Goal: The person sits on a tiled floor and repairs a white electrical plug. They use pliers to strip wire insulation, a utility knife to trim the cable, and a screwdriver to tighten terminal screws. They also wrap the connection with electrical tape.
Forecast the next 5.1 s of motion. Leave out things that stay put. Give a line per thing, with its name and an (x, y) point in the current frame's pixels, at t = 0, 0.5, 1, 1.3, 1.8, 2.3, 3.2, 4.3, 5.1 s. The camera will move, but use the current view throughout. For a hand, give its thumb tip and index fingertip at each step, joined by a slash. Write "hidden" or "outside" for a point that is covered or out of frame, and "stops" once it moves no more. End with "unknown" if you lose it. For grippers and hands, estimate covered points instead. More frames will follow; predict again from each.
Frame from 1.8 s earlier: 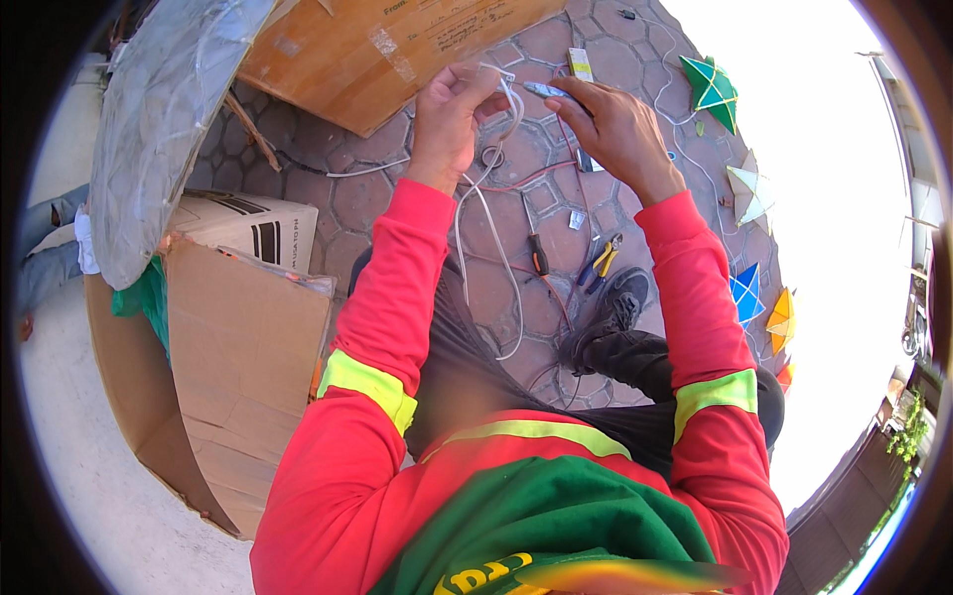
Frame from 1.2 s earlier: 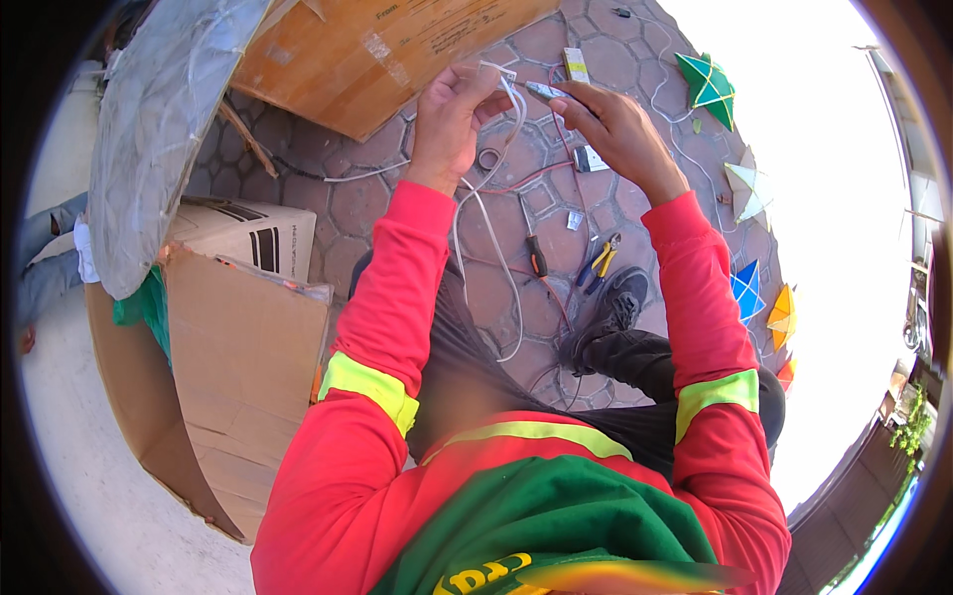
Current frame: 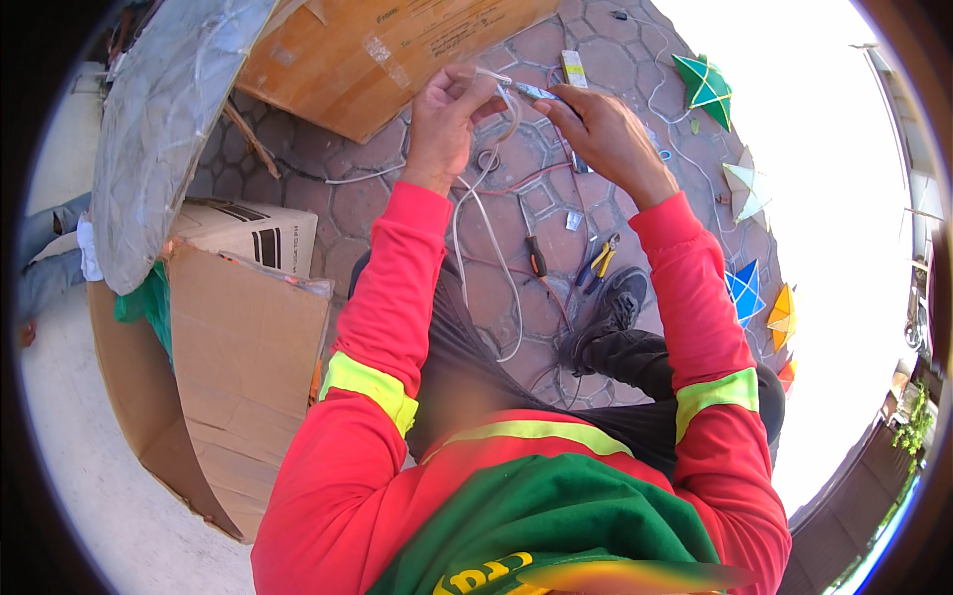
right hand: (536, 107)/(549, 95) (550, 103)/(553, 108) (543, 114)/(548, 80) (543, 113)/(545, 82) (543, 108)/(547, 74) (541, 109)/(547, 75) stops

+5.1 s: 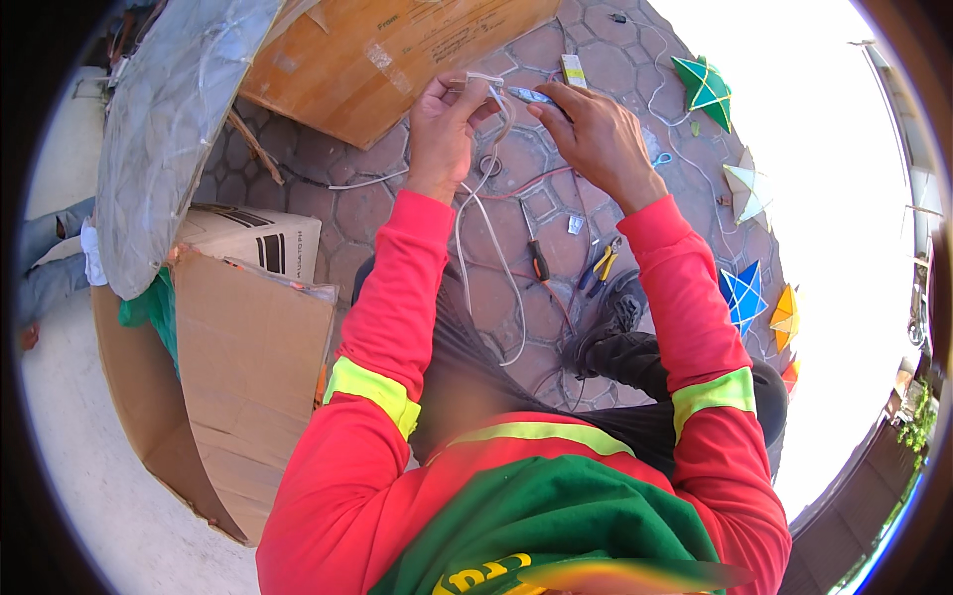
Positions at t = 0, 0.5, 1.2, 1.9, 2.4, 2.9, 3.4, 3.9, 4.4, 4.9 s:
right hand: (534, 108)/(543, 87) (536, 107)/(549, 98) (543, 111)/(548, 89) (538, 114)/(544, 85) (534, 113)/(539, 80) (535, 113)/(542, 81) (532, 112)/(538, 91) (536, 111)/(541, 89) (557, 112)/(528, 89) (536, 110)/(544, 102)

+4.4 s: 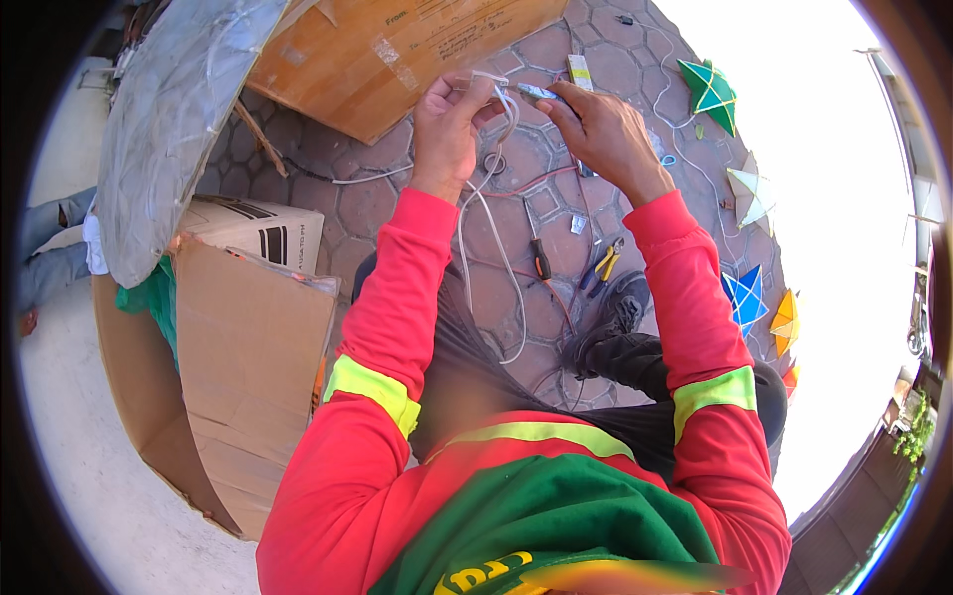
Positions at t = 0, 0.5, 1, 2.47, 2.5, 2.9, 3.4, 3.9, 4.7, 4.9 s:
right hand: (563, 110)/(534, 86) (542, 107)/(550, 100) (545, 114)/(549, 90) (537, 118)/(538, 82) (538, 117)/(538, 83) (536, 110)/(541, 80) (538, 106)/(541, 80) (533, 105)/(539, 76) (538, 104)/(537, 87) (537, 105)/(537, 87)

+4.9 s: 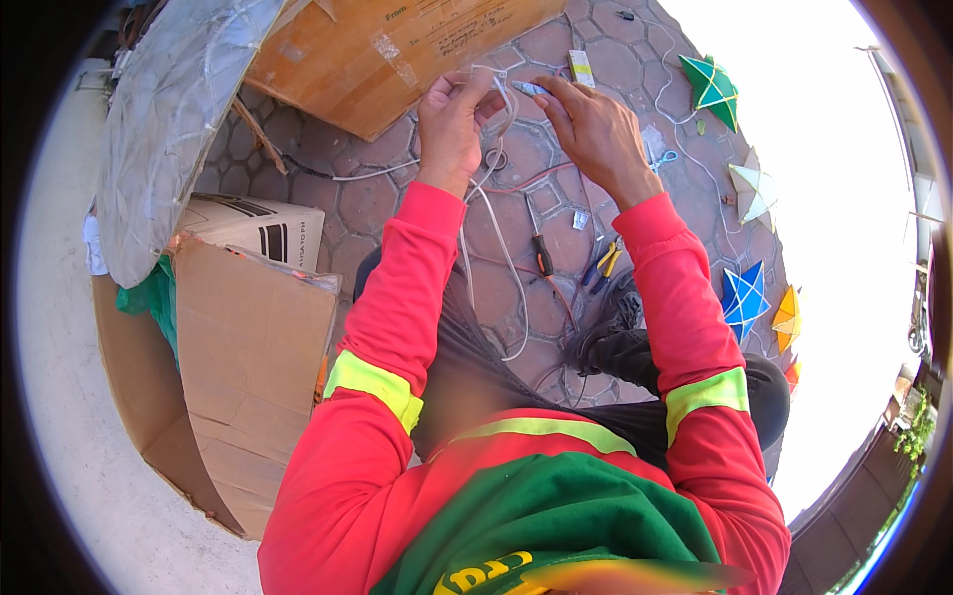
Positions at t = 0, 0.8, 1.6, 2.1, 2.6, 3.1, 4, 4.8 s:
white plug with attached cable: (497, 80) (500, 85) (494, 79) (495, 82) (503, 84) (508, 94) (504, 93) (512, 99)
gray utility knife: (539, 92) (545, 93) (544, 96) (541, 98) (654, 233) (667, 240) stops
left hand: (482, 73)/(475, 75) (487, 79)/(480, 72) (480, 72)/(472, 70) (478, 72)/(473, 74) (480, 77)/(487, 74) (504, 86)/(491, 85) (511, 99)/(508, 81) (519, 104)/(510, 83)
right hand: (539, 101)/(539, 82) (541, 96)/(541, 88) (538, 106)/(539, 79) (542, 106)/(545, 74) (649, 237)/(663, 225) (505, 118)/(521, 107) (531, 100)/(535, 97) (544, 108)/(539, 104)

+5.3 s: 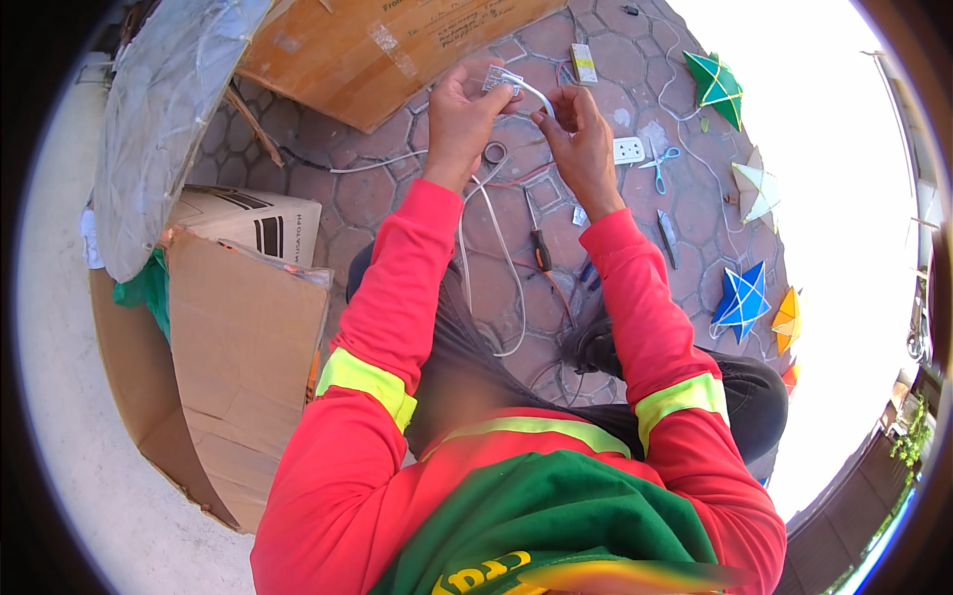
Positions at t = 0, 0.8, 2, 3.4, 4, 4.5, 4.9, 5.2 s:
white plug with attached cable: (502, 80) (495, 71) (506, 85) (516, 83) (520, 88) stops
left hand: (510, 85)/(501, 62) (501, 78)/(493, 54) (510, 84)/(505, 69) (527, 88)/(518, 70) (513, 80)/(516, 73) (523, 90)/(516, 77) (528, 94)/(516, 75) (534, 98)/(514, 78)
right hand: (536, 114)/(549, 92) (534, 88)/(531, 76) (539, 90)/(534, 80) (544, 88)/(544, 79) (537, 87)/(544, 84) stops

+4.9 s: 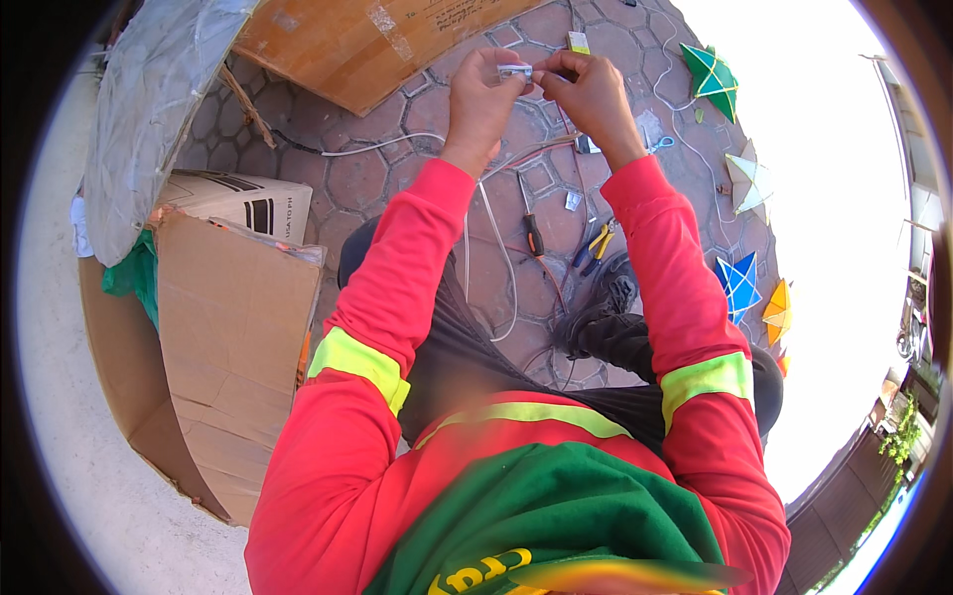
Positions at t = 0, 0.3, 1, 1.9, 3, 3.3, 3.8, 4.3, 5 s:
left hand: (525, 76)/(515, 57) (531, 80)/(513, 60) (526, 75)/(523, 58) (523, 71)/(522, 62) (537, 79)/(528, 65) (534, 75)/(530, 62) (535, 78)/(530, 65) (529, 77)/(524, 67) (538, 90)/(531, 81)
right hand: (536, 75)/(540, 69) (533, 75)/(538, 67) (542, 72)/(536, 64) (537, 69)/(539, 59) (538, 79)/(545, 76) (536, 74)/(545, 65) (539, 78)/(545, 70) (534, 77)/(538, 75) (542, 92)/(538, 89)

